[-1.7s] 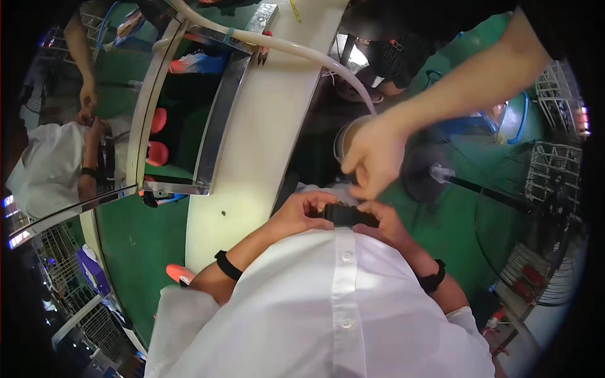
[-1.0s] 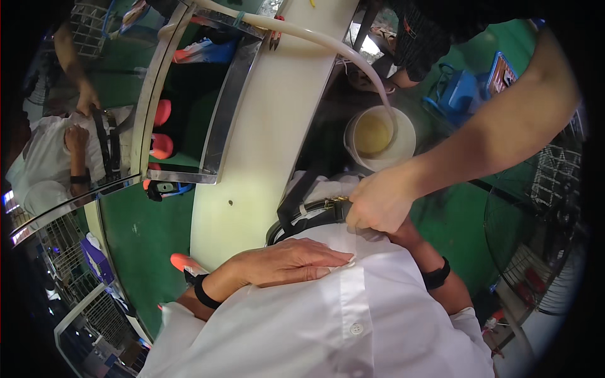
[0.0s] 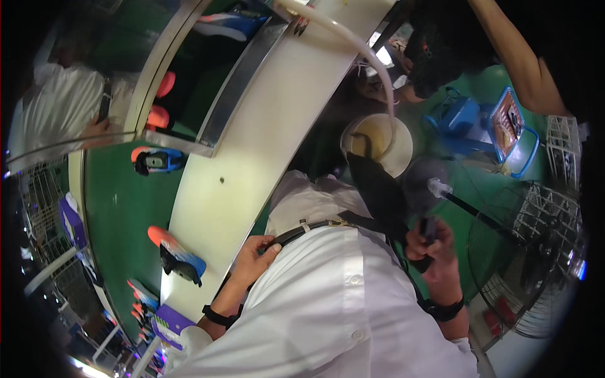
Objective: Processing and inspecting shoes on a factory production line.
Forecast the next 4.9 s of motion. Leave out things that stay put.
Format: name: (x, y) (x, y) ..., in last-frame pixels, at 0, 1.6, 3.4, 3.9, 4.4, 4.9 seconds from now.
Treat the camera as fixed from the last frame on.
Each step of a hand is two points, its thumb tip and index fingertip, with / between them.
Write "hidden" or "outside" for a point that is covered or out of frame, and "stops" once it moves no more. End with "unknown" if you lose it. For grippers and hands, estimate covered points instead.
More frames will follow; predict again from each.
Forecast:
left hand: (276, 245)/(270, 234) (288, 270)/(291, 265) (286, 303)/(288, 302) (291, 291)/(294, 290) (248, 329)/(251, 326) (238, 326)/(234, 312)
right hand: (432, 245)/(426, 225) (295, 282)/(275, 242) (346, 248)/(357, 246) (351, 279)/(367, 277) (301, 257)/(313, 255) (285, 253)/(290, 256)

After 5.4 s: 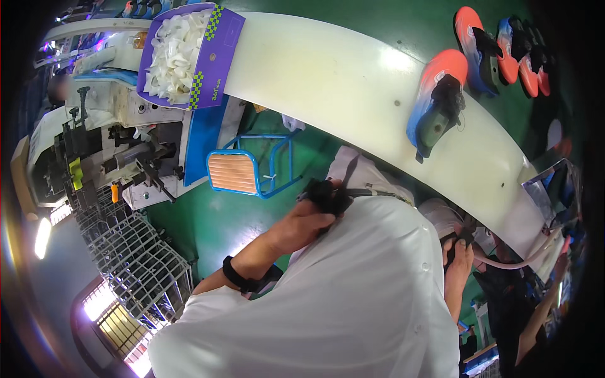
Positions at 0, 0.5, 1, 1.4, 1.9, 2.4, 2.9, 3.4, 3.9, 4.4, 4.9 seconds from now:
left hand: (330, 212)/(340, 184) (348, 209)/(353, 187) (377, 210)/(382, 185) (383, 219)/(396, 206) (384, 216)/(397, 200) (382, 231)/(402, 200) (377, 219)/(402, 189) (379, 232)/(402, 192) (373, 219)/(384, 191) (379, 217)/(395, 190) (384, 219)/(402, 194)
right hand: (463, 239)/(461, 226) (427, 237)/(464, 207) (423, 222)/(427, 213) (414, 222)/(421, 208) (414, 225)/(420, 211) (415, 228)/(418, 212) (408, 226)/(406, 210) (398, 235)/(403, 211) (399, 226)/(407, 199) (402, 227)/(408, 201) (393, 226)/(398, 193)

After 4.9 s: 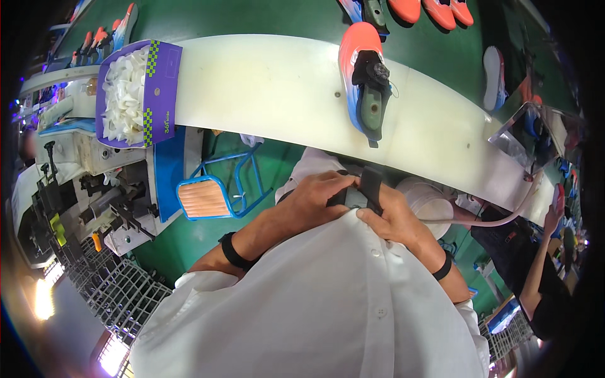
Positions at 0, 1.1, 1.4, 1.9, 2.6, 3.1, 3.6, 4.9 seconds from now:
coral and blue shoe with black dial closure: (365, 82) (355, 83) (349, 85) (374, 96) (395, 96) stops
left hand: (348, 209)/(359, 181) (348, 65)/(352, 54) (381, 95)/(379, 91) (356, 105)/(365, 77) (381, 113)/(386, 89) (388, 108)/(387, 87) (389, 108)/(388, 85) (359, 125)/(377, 90)
right hand: (359, 214)/(356, 180) (375, 118)/(381, 94) (375, 111)/(373, 100) (386, 103)/(380, 72) (413, 112)/(413, 80) (395, 94)/(403, 88) (398, 100)/(403, 86) (421, 115)/(411, 95)

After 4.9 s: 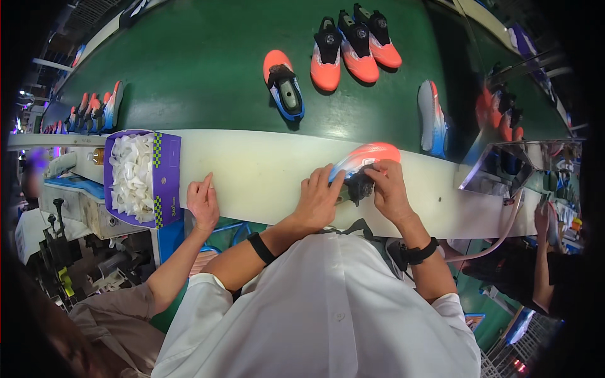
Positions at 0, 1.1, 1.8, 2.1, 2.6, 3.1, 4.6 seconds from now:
coral and blue shoe with black dial closure: (357, 171) (358, 177) (335, 157) (183, 94) (154, 102) stops
coral and blue shoe with black dial closure: (283, 86) (283, 86) (283, 86) (283, 86) (277, 91) (335, 159) (351, 160)
left hand: (330, 202)/(341, 171) (338, 172)/(342, 166) (315, 181)/(313, 168) (180, 107)/(169, 114) (292, 105)/(271, 99) (350, 173)/(354, 137) (344, 177)/(339, 152)
right hand: (381, 185)/(369, 171) (379, 186)/(363, 168) (414, 155)/(412, 144) (398, 163)/(394, 158) (375, 171)/(371, 163) (350, 182)/(351, 168) (358, 165)/(341, 148)

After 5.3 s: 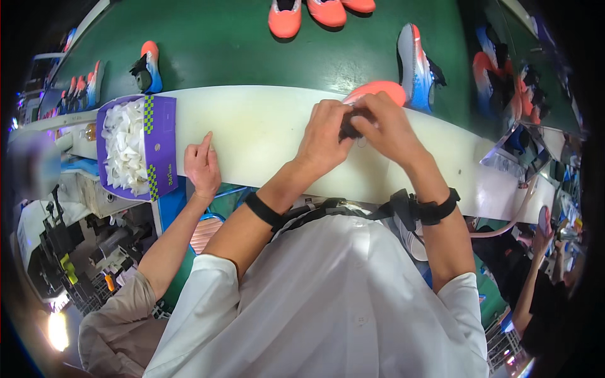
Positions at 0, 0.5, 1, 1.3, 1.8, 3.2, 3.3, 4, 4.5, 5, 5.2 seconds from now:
coral and blue shoe with black dial closure: (361, 116) (363, 114) (341, 114) (215, 52) (149, 61) stops
coral and blue shoe with black dial closure: (285, 16) (285, 16) (285, 16) (285, 16) outside (322, 129) (315, 122) (326, 123) (325, 124) (328, 126) (324, 120)
left hand: (350, 137)/(351, 109) (352, 134)/(352, 98) (329, 128)/(323, 108) (205, 66)/(201, 69) (292, 14)/(258, 4) (312, 151)/(305, 123) (305, 130)/(303, 103) (330, 130)/(321, 111) (328, 126)/(317, 112) (330, 130)/(323, 112) (328, 131)/(318, 115)
right hand: (359, 116)/(368, 111) (355, 117)/(363, 105) (373, 101)/(377, 91) (389, 132)/(389, 127) (401, 154)/(402, 147) (346, 108)/(330, 88) (342, 116)/(318, 97) (351, 106)/(330, 93) (330, 112)/(328, 99) (333, 116)/(337, 104) (329, 118)/(334, 106)

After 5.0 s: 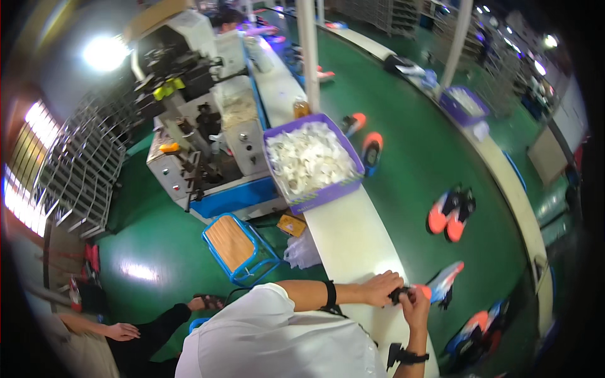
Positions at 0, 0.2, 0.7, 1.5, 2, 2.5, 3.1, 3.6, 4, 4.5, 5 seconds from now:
coral and blue shoe with black dial closure: (402, 295) (404, 291) (403, 297) (391, 164) stops
coral and blue shoe with black dial closure: (443, 209) (443, 209) (443, 209) (443, 209) (429, 210) (392, 323) (390, 319) (394, 335) (404, 339) (409, 343) (409, 343)
left hand: (389, 298)/(398, 287) (389, 297)/(396, 286) (386, 302)/(395, 286) (421, 215)/(411, 195) (426, 230)/(418, 212) (382, 305)/(404, 308) (384, 318)/(394, 311) (388, 320)/(399, 313) (389, 343)/(406, 332) (390, 341)/(405, 332) (396, 342)/(411, 330)
right hand: (402, 294)/(408, 291) (399, 292)/(406, 290) (395, 297)/(402, 297) (392, 333)/(394, 331) (393, 347)/(395, 345) (395, 346)/(403, 334) (390, 335)/(396, 326) (396, 342)/(405, 324) (398, 346)/(407, 330) (404, 335)/(408, 338) (407, 340)/(413, 339)

